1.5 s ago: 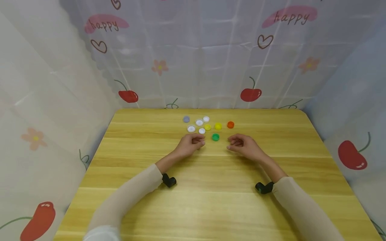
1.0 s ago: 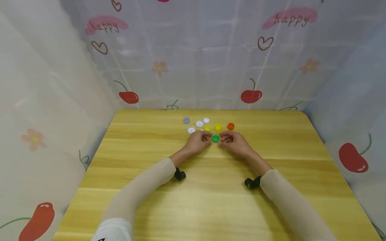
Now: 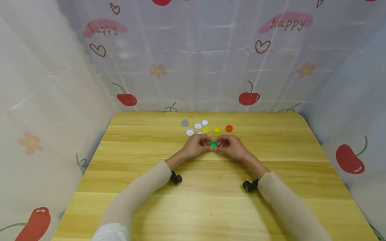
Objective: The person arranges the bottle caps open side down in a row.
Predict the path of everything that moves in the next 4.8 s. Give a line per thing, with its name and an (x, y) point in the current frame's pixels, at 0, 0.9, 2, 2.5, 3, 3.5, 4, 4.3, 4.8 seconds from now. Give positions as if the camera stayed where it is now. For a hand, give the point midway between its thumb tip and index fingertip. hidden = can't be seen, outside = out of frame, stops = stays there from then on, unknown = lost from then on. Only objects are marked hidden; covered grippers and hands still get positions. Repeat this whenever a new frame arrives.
green bottle cap: (213, 145) (210, 155) (210, 158) (207, 156) (209, 159) (212, 161) (210, 158) (208, 159) (200, 161)
left hand: (214, 145) (210, 156) (208, 159) (204, 159) (207, 161) (209, 162) (209, 160) (208, 161) (199, 164)
right hand: (216, 146) (214, 157) (213, 160) (213, 156) (213, 160) (214, 162) (212, 160) (211, 161) (204, 164)

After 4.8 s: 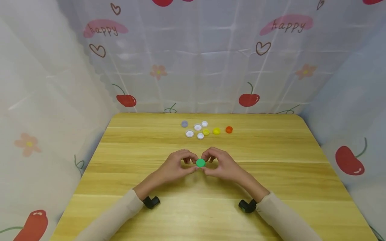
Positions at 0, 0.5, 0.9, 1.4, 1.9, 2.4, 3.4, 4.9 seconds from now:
green bottle cap: (200, 163) (178, 160) (168, 159) (165, 160) stops
large white bottle cap: (190, 134) (190, 134) (190, 134) (190, 134) (190, 134) (190, 134) (189, 135) (200, 158)
left hand: (200, 165) (178, 163) (168, 162) (166, 163) (167, 163) (176, 144) (189, 136) (199, 159)
right hand: (204, 166) (181, 162) (171, 160) (168, 162) (169, 158) (189, 140) (193, 136) (203, 159)

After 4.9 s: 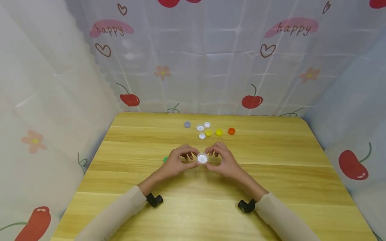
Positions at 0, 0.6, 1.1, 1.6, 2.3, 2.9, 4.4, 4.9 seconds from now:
large white bottle cap: (203, 159) (206, 158) (205, 160) (203, 159) (203, 157) (201, 162) (205, 167) (190, 163)
left hand: (202, 159) (203, 159) (202, 161) (200, 161) (199, 159) (199, 161) (205, 168) (189, 165)
right hand: (205, 160) (209, 159) (208, 161) (206, 161) (206, 159) (205, 165) (208, 170) (193, 166)

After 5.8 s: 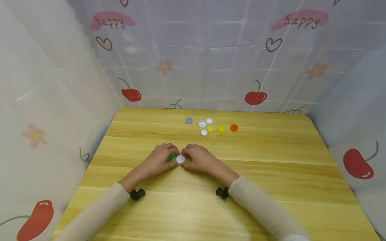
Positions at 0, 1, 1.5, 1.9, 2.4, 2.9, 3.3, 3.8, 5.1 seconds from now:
white bottle cap with printed top: (204, 133) (204, 133) (206, 135) (206, 136) (208, 142) (209, 151) (209, 153) stops
left hand: (181, 160) (196, 144) (206, 136) (207, 137) (208, 143) (209, 153) (209, 155) (206, 155) (205, 155)
right hand: (183, 162) (211, 140) (209, 136) (209, 138) (211, 144) (213, 153) (213, 155) stops

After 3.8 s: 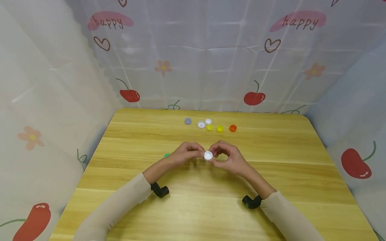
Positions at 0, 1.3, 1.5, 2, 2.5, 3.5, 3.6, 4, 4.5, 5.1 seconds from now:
white bottle cap with printed top: (208, 155) (207, 156) (208, 156) (207, 154) (206, 157) (191, 161) stops
left hand: (205, 155) (204, 156) (205, 157) (206, 154) (205, 158) (192, 162) (192, 163) (192, 163) (190, 153) (186, 122)
right hand: (211, 158) (210, 157) (211, 157) (210, 156) (209, 160) (193, 163) (193, 163) (193, 163) (192, 148) (190, 127)

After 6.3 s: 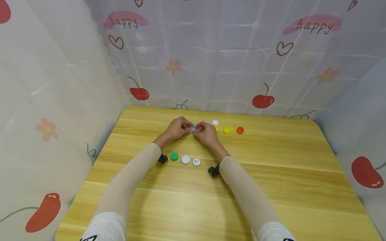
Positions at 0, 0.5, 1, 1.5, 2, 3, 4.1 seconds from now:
grey-blue bottle cap: (193, 129) (195, 133) (207, 142) (208, 151) (211, 152) stops
left hand: (194, 128) (196, 133) (206, 143) (207, 151) (207, 152) (208, 155) (212, 156)
right hand: (197, 130) (198, 135) (209, 145) (210, 153) (214, 154) (214, 154) (216, 157)

